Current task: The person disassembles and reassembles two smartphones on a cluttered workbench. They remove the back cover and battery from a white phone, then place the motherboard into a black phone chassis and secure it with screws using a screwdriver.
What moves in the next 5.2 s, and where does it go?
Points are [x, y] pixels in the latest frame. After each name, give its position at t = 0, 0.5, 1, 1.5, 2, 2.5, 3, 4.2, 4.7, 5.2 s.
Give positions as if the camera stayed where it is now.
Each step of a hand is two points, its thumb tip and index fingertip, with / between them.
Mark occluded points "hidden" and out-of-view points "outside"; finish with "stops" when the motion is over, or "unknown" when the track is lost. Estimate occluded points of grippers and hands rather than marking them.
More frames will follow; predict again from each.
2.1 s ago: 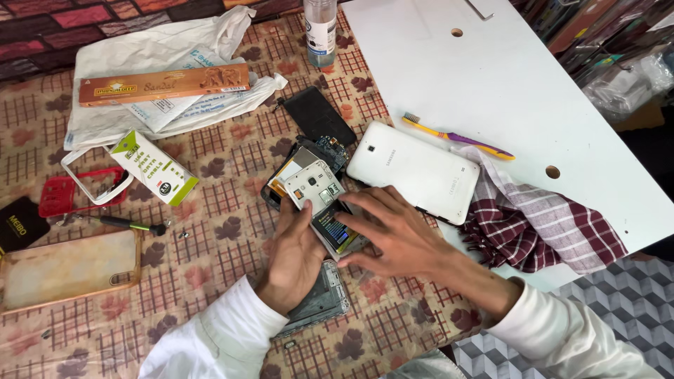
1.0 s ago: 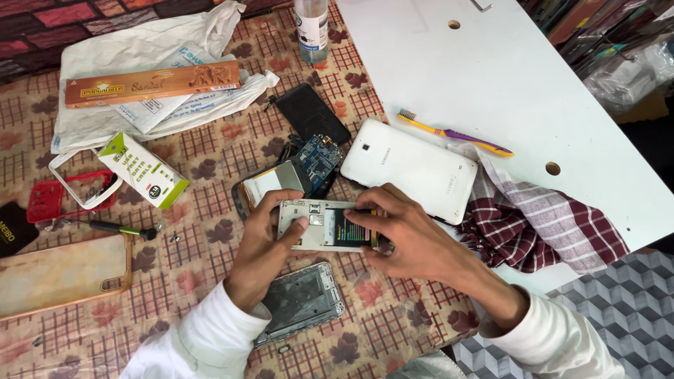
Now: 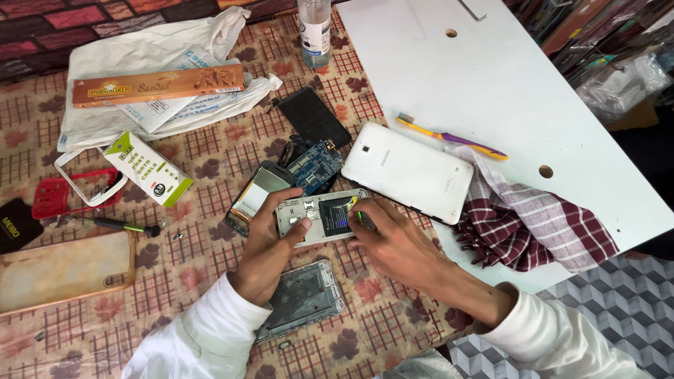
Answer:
white smartphone: [324, 218] [333, 213] [337, 213] [342, 216] [341, 218] [340, 220] [339, 225] [343, 220] stops
black phone battery: [339, 216] [348, 210] [353, 212] [359, 215] [360, 214] [359, 215] [360, 223] [362, 217] [368, 225] [368, 224]
left hand: [309, 221]/[304, 193] [312, 220]/[310, 193] [322, 223]/[317, 204] [328, 227]/[321, 207] [330, 233]/[322, 211] [329, 231]/[324, 212] [336, 237]/[330, 220] [330, 235]/[325, 204] [337, 244]/[337, 224] [341, 243]/[340, 222]
right hand: [361, 239]/[356, 225] [358, 211]/[361, 170] [364, 209]/[362, 193] [351, 224]/[360, 203] [342, 224]/[359, 205] [343, 223]/[355, 183] [349, 230]/[344, 198] [345, 235]/[346, 190] [352, 231]/[354, 212] [355, 232]/[355, 206]

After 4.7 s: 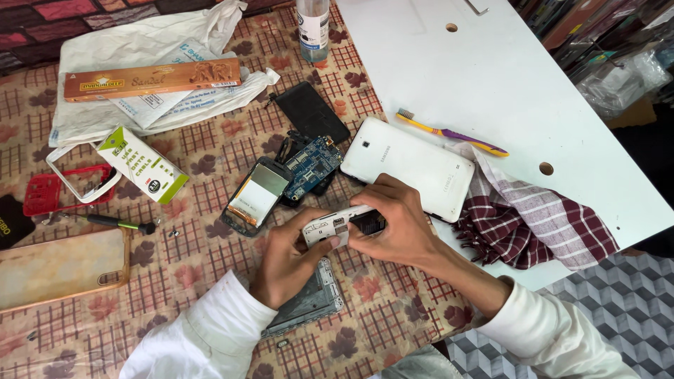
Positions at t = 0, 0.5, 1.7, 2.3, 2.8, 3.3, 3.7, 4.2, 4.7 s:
left hand: [336, 241]/[336, 221] [340, 241]/[339, 219] [329, 233]/[327, 210] stops
right hand: [351, 228]/[353, 209] [354, 230]/[354, 203] [368, 227]/[357, 203] [364, 228]/[362, 207] [366, 248]/[347, 213] [369, 242]/[350, 211] [373, 231]/[348, 209] [360, 241]/[350, 209] [377, 209]/[374, 184]

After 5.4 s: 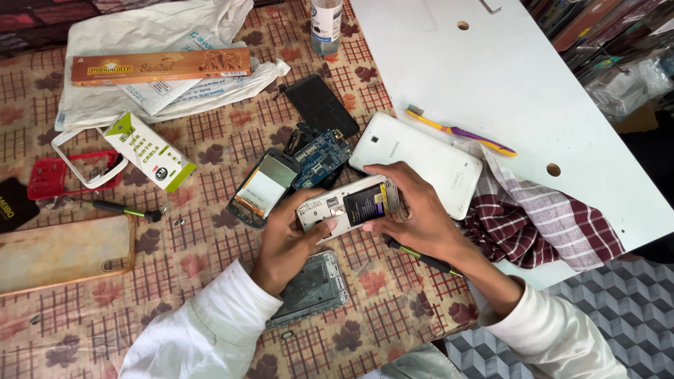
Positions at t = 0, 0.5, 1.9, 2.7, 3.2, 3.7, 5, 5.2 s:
white smartphone: [348, 206] [350, 211] [344, 211] [344, 208] [342, 208] [342, 207] [351, 226] [353, 225]
left hand: [333, 222]/[330, 200] [336, 226]/[335, 202] [329, 216]/[324, 188] [327, 216]/[325, 195] [326, 214]/[323, 198] [325, 215]/[322, 198] [333, 235]/[344, 211] [340, 242]/[338, 201]
right hand: [363, 229]/[365, 170] [364, 224]/[366, 181] [377, 214]/[370, 186] [380, 191]/[372, 201] [364, 211]/[367, 185] [369, 214]/[365, 187] [388, 214]/[372, 203] [388, 212]/[375, 203]

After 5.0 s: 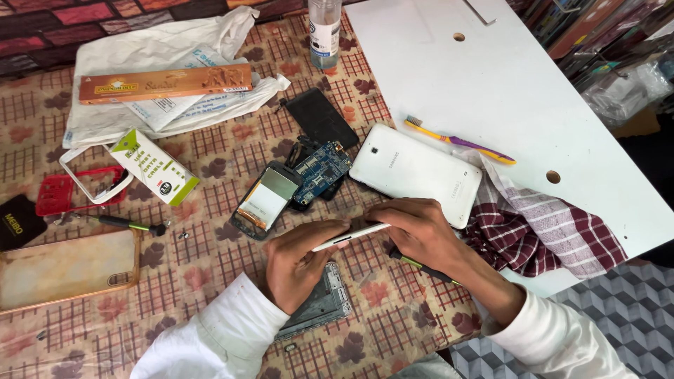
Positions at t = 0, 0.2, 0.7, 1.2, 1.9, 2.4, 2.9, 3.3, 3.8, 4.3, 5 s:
white smartphone: [351, 236] [352, 235] [359, 238] [357, 235] [357, 228] [424, 166] [424, 161] [415, 172] [416, 160] stops
left hand: [333, 245]/[343, 222] [340, 251]/[337, 212] [318, 251]/[342, 232] [338, 250]/[347, 233] [341, 247]/[341, 216] [327, 226]/[327, 208] [327, 228]/[328, 212] [328, 229]/[329, 214] [326, 228]/[328, 213] [326, 227]/[328, 210] [307, 225]/[286, 183]
right hand: [387, 224]/[370, 213] [387, 222]/[374, 213] [384, 221]/[377, 219] [378, 224]/[371, 217] [388, 211]/[376, 214] [428, 174]/[438, 154] [447, 177]/[435, 162] [433, 197]/[418, 172] [418, 179]/[417, 145] [408, 185]/[416, 148] [469, 224]/[481, 207]

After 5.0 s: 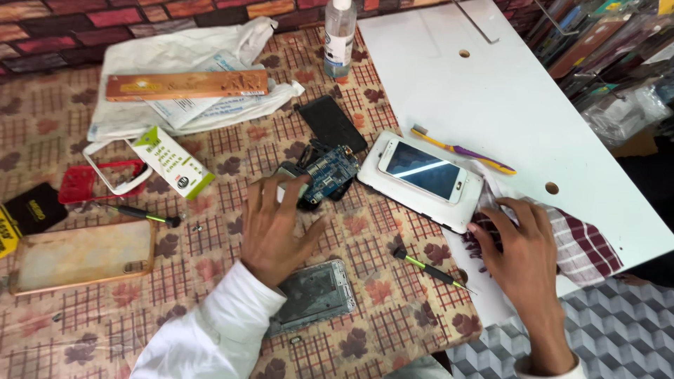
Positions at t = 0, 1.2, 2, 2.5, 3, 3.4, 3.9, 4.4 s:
black phone chassis with silver display backing: [289, 187] [370, 247] [356, 243] [347, 234] [350, 249] stops
blue motherboard: [330, 173] [330, 173] [330, 173] [332, 173] [338, 182] [340, 181] [346, 204] [351, 222]
gray metal phone frame: [312, 296] [326, 305] [285, 302] [291, 300] stops
left hand: [319, 222]/[302, 181] [375, 276]/[380, 232] [337, 269]/[348, 206] [316, 213]/[316, 191] [326, 216]/[323, 189] [331, 211]/[326, 188] [315, 211]/[314, 194] [318, 214]/[322, 202]
right hand: [475, 229]/[487, 213] [411, 268]/[410, 256] [374, 267]/[364, 237] [366, 255]/[357, 229] [364, 245]/[354, 223] [358, 242]/[345, 228] [364, 243]/[363, 185] [372, 248]/[362, 211]

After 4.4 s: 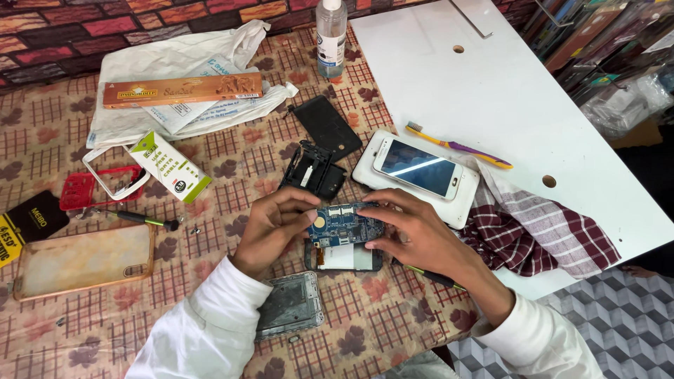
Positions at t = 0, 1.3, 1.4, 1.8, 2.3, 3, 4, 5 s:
black phone chassis with silver display backing: [343, 256] [351, 237] [351, 236] [346, 238] stops
blue motherboard: [347, 223] [354, 231] [352, 228] [345, 234] stops
left hand: [313, 215]/[317, 203] [341, 275]/[331, 180] [339, 279]/[330, 181] [334, 283]/[333, 186] [326, 267]/[335, 222] [326, 273]/[334, 226] [330, 271]/[339, 226] [334, 269]/[337, 225]
right hand: [369, 249]/[357, 212] [379, 251]/[371, 220] [376, 249]/[370, 219] [369, 256]/[359, 223] [371, 261]/[359, 233] [377, 253]/[361, 239] stops

